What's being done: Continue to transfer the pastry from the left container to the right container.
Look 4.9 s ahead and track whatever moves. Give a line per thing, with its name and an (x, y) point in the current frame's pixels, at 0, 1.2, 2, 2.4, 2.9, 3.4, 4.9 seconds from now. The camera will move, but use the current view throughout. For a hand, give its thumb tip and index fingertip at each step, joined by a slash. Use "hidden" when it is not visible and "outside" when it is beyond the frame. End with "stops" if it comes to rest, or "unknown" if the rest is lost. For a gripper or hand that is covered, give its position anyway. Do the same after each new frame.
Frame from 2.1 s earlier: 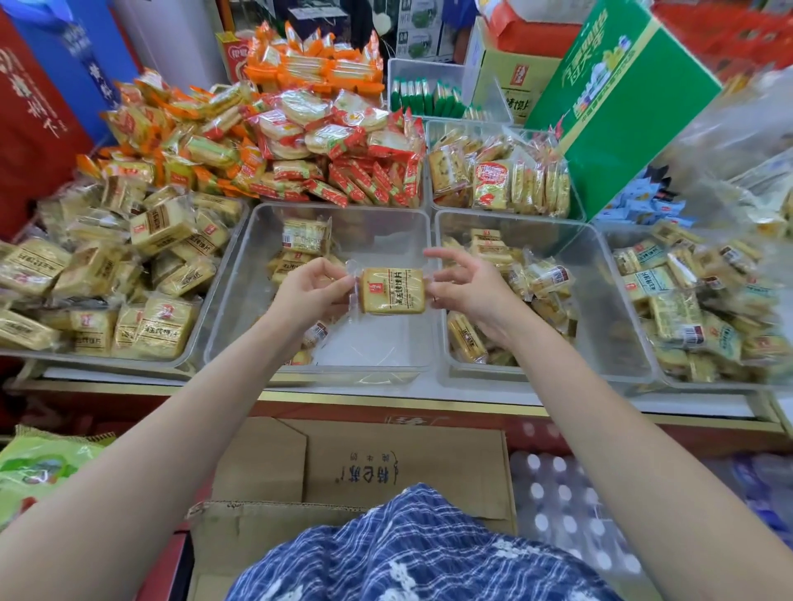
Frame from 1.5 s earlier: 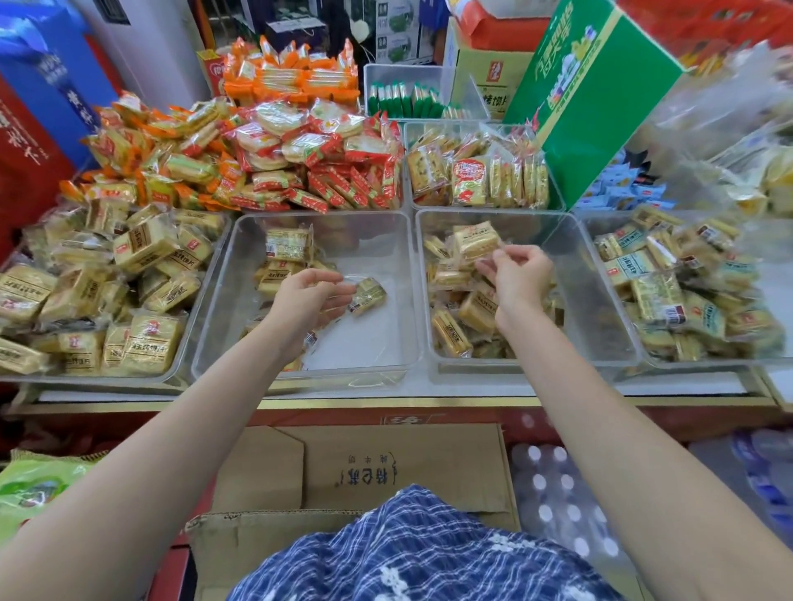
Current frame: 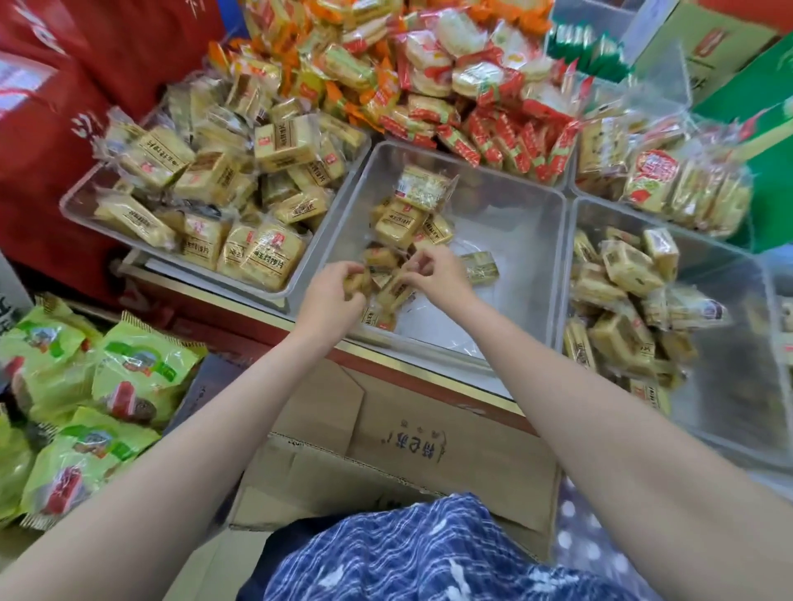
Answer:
wrapped yellow pastry: (395, 292) (496, 279) (484, 302) (481, 315) (500, 291) (516, 294) (681, 280)
left hand: (359, 288)/(362, 260) (471, 282)/(473, 280) (452, 284)/(457, 292) (455, 299)/(462, 300) (470, 295)/(474, 302) (480, 287)/(486, 285) (360, 303)/(362, 274)
right hand: (402, 278)/(411, 274) (552, 278)/(568, 283) (539, 313)/(543, 307) (508, 328)/(506, 298) (538, 297)/(545, 270) (567, 300)/(561, 292) (370, 323)/(378, 304)

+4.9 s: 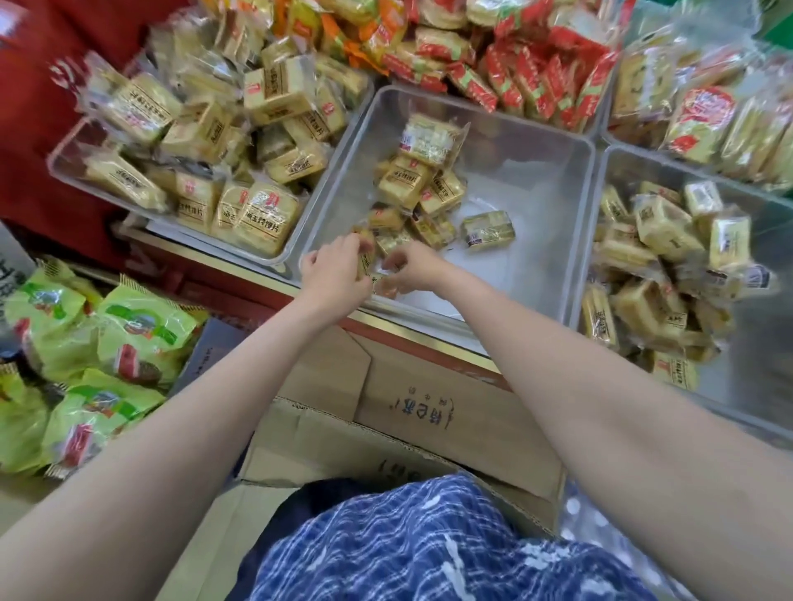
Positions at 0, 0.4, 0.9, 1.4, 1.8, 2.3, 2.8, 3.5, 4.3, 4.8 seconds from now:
wrapped yellow pastry: (382, 266) (422, 264) (502, 250) (503, 240) (532, 232) (653, 281) (699, 341) stops
wrapped yellow pastry: (430, 139) (430, 139) (430, 139) (430, 139) (430, 139) (430, 139) (430, 139) (404, 138) (478, 194) (525, 214)
wrapped yellow pastry: (404, 180) (404, 180) (404, 180) (404, 180) (404, 180) (404, 180) (404, 180) (393, 178) (447, 245) (466, 239)
left hand: (361, 267)/(365, 236) (372, 259)/(375, 229) (460, 246)/(453, 248) (455, 250)/(449, 253) (488, 262)/(488, 261) (568, 286)/(574, 287) (463, 270)/(472, 260) (356, 234)/(358, 214) (451, 243)/(447, 217) (465, 258)/(465, 223)
right hand: (374, 288)/(384, 269) (439, 274)/(444, 256) (550, 255)/(558, 247) (548, 268)/(549, 255) (610, 264)/(612, 266) (730, 298)/(741, 295) (629, 283)/(615, 273) (381, 197)/(400, 120) (453, 240)/(483, 185) (503, 248)/(533, 225)

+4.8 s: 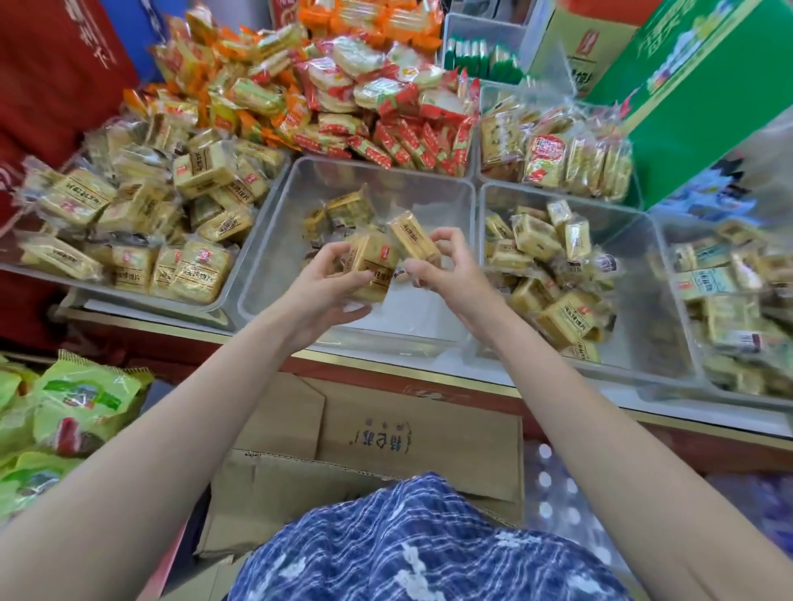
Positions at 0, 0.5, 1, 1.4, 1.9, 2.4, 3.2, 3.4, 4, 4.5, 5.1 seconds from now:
wrapped yellow pastry: (414, 237) (446, 230) (461, 232) (468, 245) (453, 247) (462, 267) (521, 264) (563, 265) (583, 342) hidden hidden
wrapped yellow pastry: (372, 263) (382, 261) (395, 251) (392, 265) (383, 253) (411, 282) (435, 258) (470, 256) (539, 281) (547, 279) (581, 325)
left hand: (373, 277)/(369, 251) (378, 265)/(379, 249) (395, 273)/(393, 244) (377, 265)/(385, 257) (375, 268)/(371, 242) (406, 280)/(422, 209) (421, 272)/(426, 248) (450, 263)/(446, 256) (513, 281)/(522, 279) (535, 283)/(530, 257) (436, 279)/(439, 271)
right hand: (401, 264)/(421, 244) (441, 258)/(464, 216) (464, 258)/(481, 220) (468, 261)/(482, 226) (454, 258)/(472, 243) (449, 254)/(454, 230) (532, 241)/(527, 220) (582, 250)/(593, 240) (589, 284)/(588, 277) (584, 298)/(588, 296) (613, 302)/(608, 299)

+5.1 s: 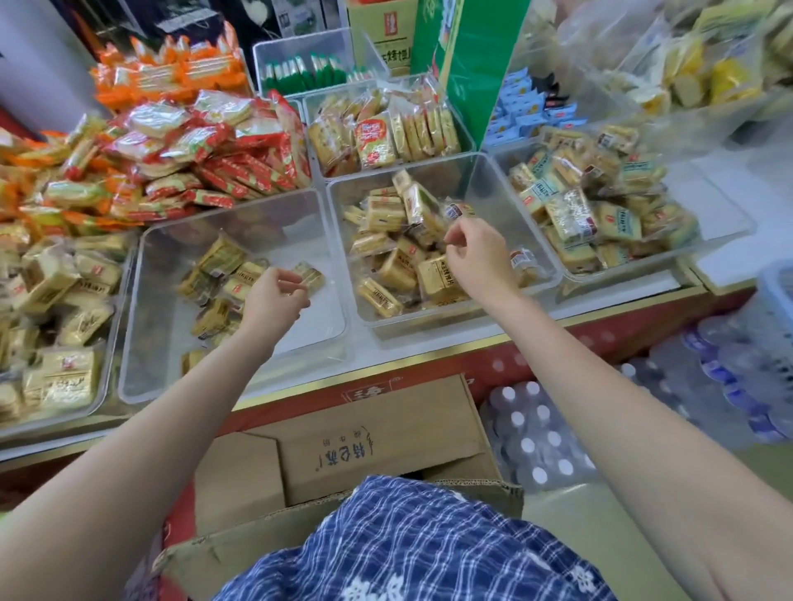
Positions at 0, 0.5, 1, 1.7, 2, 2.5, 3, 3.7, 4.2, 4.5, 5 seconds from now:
wrapped yellow pastry: (245, 281) (245, 281) (247, 282) (259, 305) (275, 303) (272, 278) (290, 281) (298, 281) (375, 243) (408, 259) (421, 256)
wrapped yellow pastry: (309, 278) (309, 278) (309, 278) (309, 278) (309, 278) (309, 278) (309, 278) (309, 278) (309, 278) (309, 278) (292, 288)
left hand: (297, 289)/(297, 280) (176, 333)/(182, 323) (169, 339)/(176, 326) (198, 285)/(213, 287) (224, 278)/(238, 277) (228, 290)/(232, 283) (247, 301)/(237, 299) (258, 307)/(243, 303) (307, 282)/(307, 282) (277, 292)/(290, 286) (182, 338)/(186, 334)
right hand: (453, 243)/(446, 243) (272, 282)/(266, 269) (237, 303)/(253, 261) (263, 332)/(236, 278) (280, 330)/(239, 263) (297, 287)/(299, 276) (315, 278)/(320, 264) (335, 286)/(332, 286) (402, 224)/(401, 223) (398, 221)/(399, 225) (275, 296)/(287, 276)

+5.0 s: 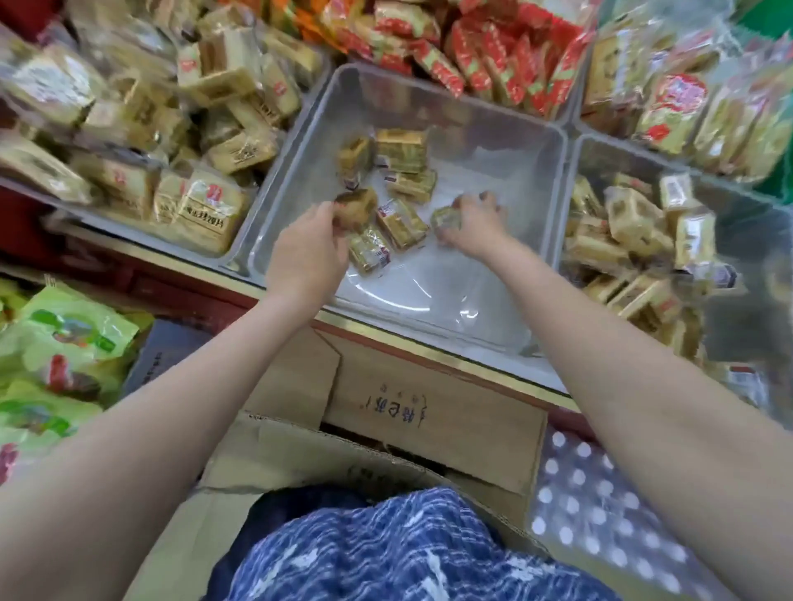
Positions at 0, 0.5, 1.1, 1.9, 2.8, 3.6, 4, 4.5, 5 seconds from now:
wrapped yellow pastry: (447, 223) (427, 236) (453, 221) (479, 252) (565, 207) (629, 177) stops
wrapped yellow pastry: (400, 149) (400, 149) (400, 149) (400, 149) (400, 149) (400, 149) (394, 159) (438, 221) (448, 246)
left hand: (335, 230)/(338, 225) (345, 233)/(348, 220) (405, 217)/(408, 224) (452, 231)/(448, 231) (471, 226)/(468, 234) (336, 223)/(337, 224) (330, 224)/(332, 220) (369, 199)/(374, 225) (409, 251)/(411, 248)
right hand: (434, 228)/(455, 210) (424, 241)/(435, 226) (497, 254)/(492, 245) (548, 263)/(559, 277) (663, 221)/(659, 235) (417, 197)/(439, 154) (391, 173)/(405, 159) (460, 223)/(464, 217) (486, 252)/(491, 236)

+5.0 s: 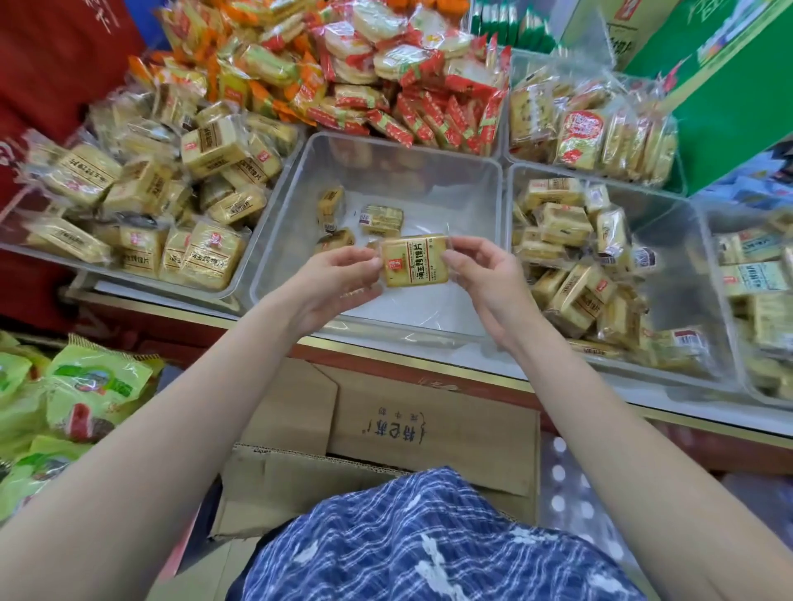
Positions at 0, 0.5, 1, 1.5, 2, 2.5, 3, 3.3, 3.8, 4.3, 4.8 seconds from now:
wrapped yellow pastry: (414, 260) (413, 267) (433, 255) (429, 239) (455, 274) (518, 234) (565, 178) stops
wrapped yellow pastry: (382, 219) (382, 219) (382, 219) (382, 219) (382, 219) (382, 219) (382, 219) (382, 219) (361, 202) (390, 199) (436, 220)
wrapped yellow pastry: (382, 259) (382, 259) (382, 259) (382, 259) (382, 259) (382, 259) (382, 259) (381, 259) (377, 214) (377, 217) (383, 239)
left hand: (381, 265)/(382, 262) (379, 256)/(374, 258) (394, 256)/(399, 261) (395, 267)/(390, 263) (455, 262)/(460, 249) (464, 224)/(471, 231) (338, 264)/(339, 263) (332, 267)/(326, 268) (325, 267)/(324, 268) (330, 263)/(325, 263) (373, 241)/(368, 232)
right hand: (442, 257)/(444, 244) (446, 263)/(449, 259) (476, 244)/(479, 247) (471, 254)/(483, 253) (499, 258)/(504, 262) (583, 214)/(577, 213) (527, 196)/(515, 192) (384, 256)/(403, 252) (368, 222)/(372, 185) (374, 230)/(396, 202) (418, 235)/(424, 217)

